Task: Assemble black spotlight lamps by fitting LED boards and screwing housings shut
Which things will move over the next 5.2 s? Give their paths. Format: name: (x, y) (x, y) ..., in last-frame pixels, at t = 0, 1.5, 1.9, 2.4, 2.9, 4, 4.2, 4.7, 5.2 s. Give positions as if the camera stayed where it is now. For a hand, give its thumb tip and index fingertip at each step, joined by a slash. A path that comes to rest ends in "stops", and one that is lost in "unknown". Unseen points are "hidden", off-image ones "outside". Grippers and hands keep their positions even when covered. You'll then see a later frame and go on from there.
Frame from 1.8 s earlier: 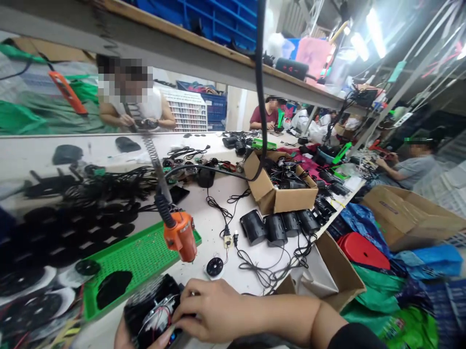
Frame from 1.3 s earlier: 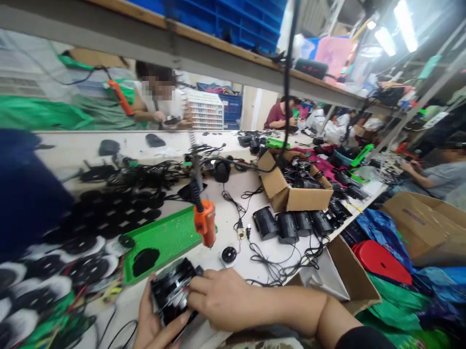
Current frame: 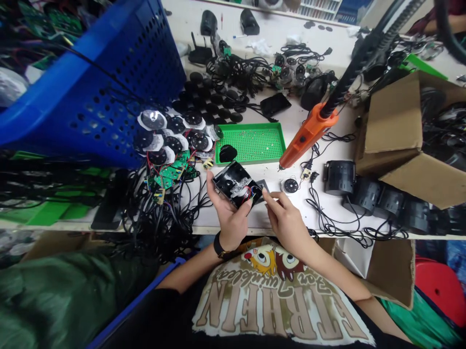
black lamp housing with wiring: (237, 187) (243, 187) (257, 192) (259, 195) (258, 195) (252, 202) (252, 200) stops
left hand: (256, 195)/(209, 171) (258, 200)/(223, 166) (264, 211)/(239, 168) (266, 214)/(242, 169) (260, 213)/(242, 171) (246, 193)/(232, 176) (245, 192)/(234, 174) (230, 189)/(245, 172) (238, 192)/(245, 173)
right hand: (270, 207)/(260, 191) (268, 209)/(257, 202) (268, 212)/(272, 191) (268, 216)/(272, 188) (264, 199)/(261, 177) (260, 198)/(252, 180) (258, 196)/(253, 177) (280, 188)/(264, 174) (275, 189)/(261, 178)

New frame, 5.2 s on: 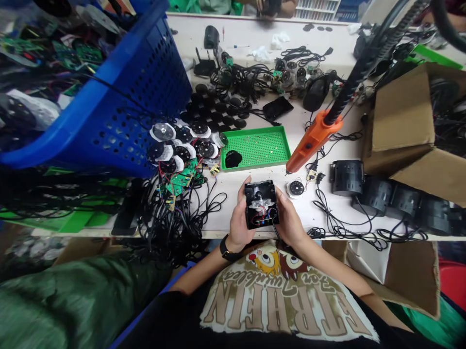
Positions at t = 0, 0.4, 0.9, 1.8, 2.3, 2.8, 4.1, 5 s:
left hand: (244, 196)/(250, 178) (261, 203)/(249, 180) (261, 204)/(250, 183) (244, 200)/(249, 183) (242, 200)/(250, 183) (238, 196)/(246, 181) unknown
right hand: (280, 192)/(266, 182) (271, 200)/(262, 185) (271, 201)/(262, 186) (281, 198)/(262, 187) (285, 196)/(263, 187) (284, 201)/(275, 187) (308, 185)/(307, 176) (315, 217)/(316, 204)

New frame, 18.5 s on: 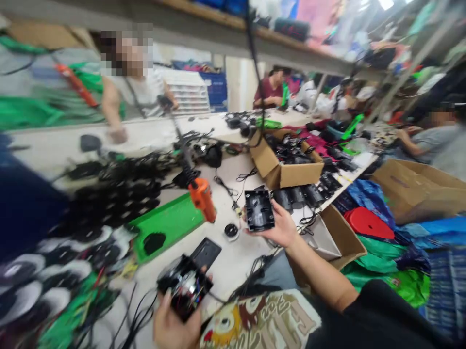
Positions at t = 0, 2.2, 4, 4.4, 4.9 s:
black lamp housing with wiring: (185, 287) hidden (177, 294) (171, 291) (172, 286)
black curved housing cover: (259, 209) (209, 257) (188, 278) (183, 276) (187, 270)
right hand: (269, 200)/(250, 204) (221, 258)/(207, 259) (195, 298)/(187, 255) (193, 308)/(185, 253) (195, 299)/(191, 248)

